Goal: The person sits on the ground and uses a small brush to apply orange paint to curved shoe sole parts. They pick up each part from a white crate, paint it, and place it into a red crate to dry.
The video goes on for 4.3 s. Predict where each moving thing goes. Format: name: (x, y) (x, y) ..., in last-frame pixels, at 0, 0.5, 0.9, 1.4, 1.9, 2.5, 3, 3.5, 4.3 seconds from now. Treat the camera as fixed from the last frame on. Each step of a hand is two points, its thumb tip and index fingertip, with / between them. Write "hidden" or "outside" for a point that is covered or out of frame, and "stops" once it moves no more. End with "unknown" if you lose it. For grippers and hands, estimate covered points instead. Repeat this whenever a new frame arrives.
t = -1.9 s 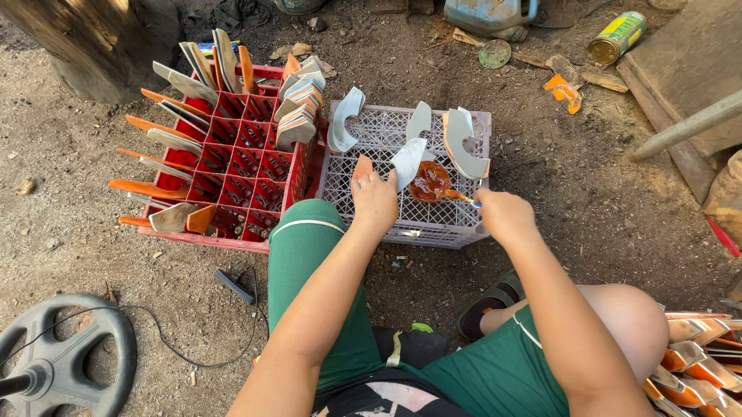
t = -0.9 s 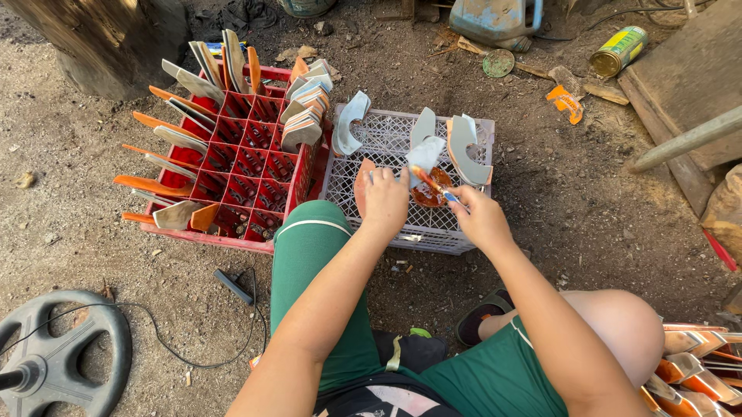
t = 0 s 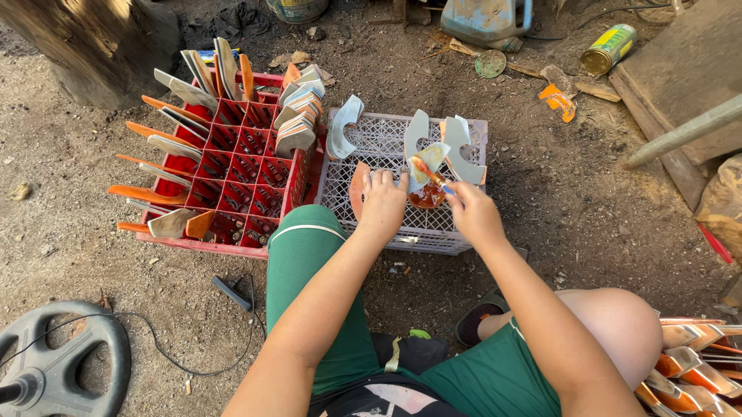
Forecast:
small brush with blue handle: (438, 181) (433, 186) (448, 180) (468, 169) (444, 170) (445, 165) (448, 166) (479, 154) (466, 159)
left hand: (396, 197)/(402, 172) (396, 198)/(404, 174) (392, 197)/(401, 169) (391, 201)/(402, 171) (403, 170)/(423, 174) (401, 170)/(428, 172) (394, 164)/(422, 165) (397, 169)/(426, 169) (395, 169)/(424, 170)
right hand: (453, 193)/(454, 183) (451, 194)/(450, 183) (458, 194)/(458, 184) (477, 182)/(479, 175) (465, 183)/(461, 171) (465, 178)/(464, 166) (469, 178)/(470, 164) (487, 172)/(485, 163) (471, 181)/(468, 167)

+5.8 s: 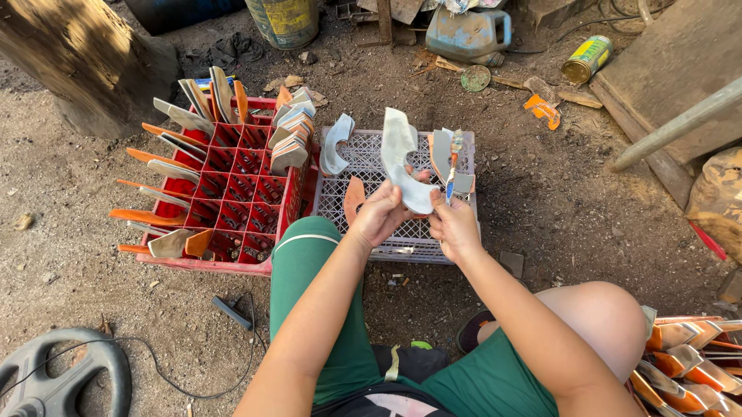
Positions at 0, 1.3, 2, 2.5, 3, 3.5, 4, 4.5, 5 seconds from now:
small brush with blue handle: (452, 168) (479, 153) (445, 187) (436, 204) (427, 204) (450, 187) (448, 185) (445, 190) (437, 211)
curved pale gray sole piece: (395, 166) (450, 202) (417, 184) (398, 178) (407, 181) (414, 187) (406, 172) (422, 189) (412, 179)
left hand: (398, 186)/(413, 168) (421, 214)/(436, 185) (403, 212)/(398, 191) (377, 204)/(378, 202) (383, 201)/(387, 196) (392, 205)/(394, 188) (382, 194)/(385, 184) (395, 202)/(404, 186) (382, 196)/(387, 188)
right hand: (437, 190)/(429, 201) (472, 184)/(473, 193) (449, 206)/(456, 209) (446, 210)/(455, 208) (443, 208)/(448, 203) (452, 199)/(459, 197) (459, 198)/(458, 204) (458, 196)/(465, 193) (443, 216)/(453, 217)

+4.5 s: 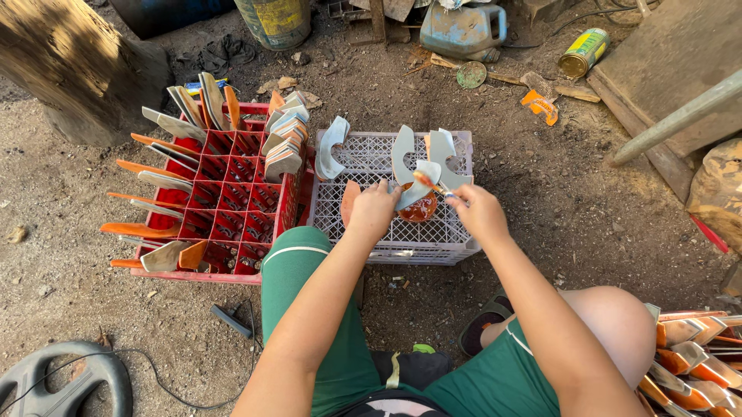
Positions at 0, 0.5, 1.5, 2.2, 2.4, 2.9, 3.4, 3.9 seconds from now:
small brush with blue handle: (439, 190) (432, 211) (446, 197) (448, 188) (466, 174) (465, 177) (456, 183) (461, 179)
curved pale gray sole piece: (416, 190) (405, 181) (407, 178) (422, 199) (427, 196) (417, 186) stops
left hand: (389, 204)/(398, 188) (376, 198)/(381, 190) (382, 206)/(387, 184) (389, 206)/(402, 193) (387, 205)/(401, 192) (383, 211)/(394, 188) stops
right hand: (452, 196)/(459, 193) (438, 216)/(448, 217) (459, 203)/(464, 203) (468, 194)/(471, 188) (473, 190)/(474, 186) stops

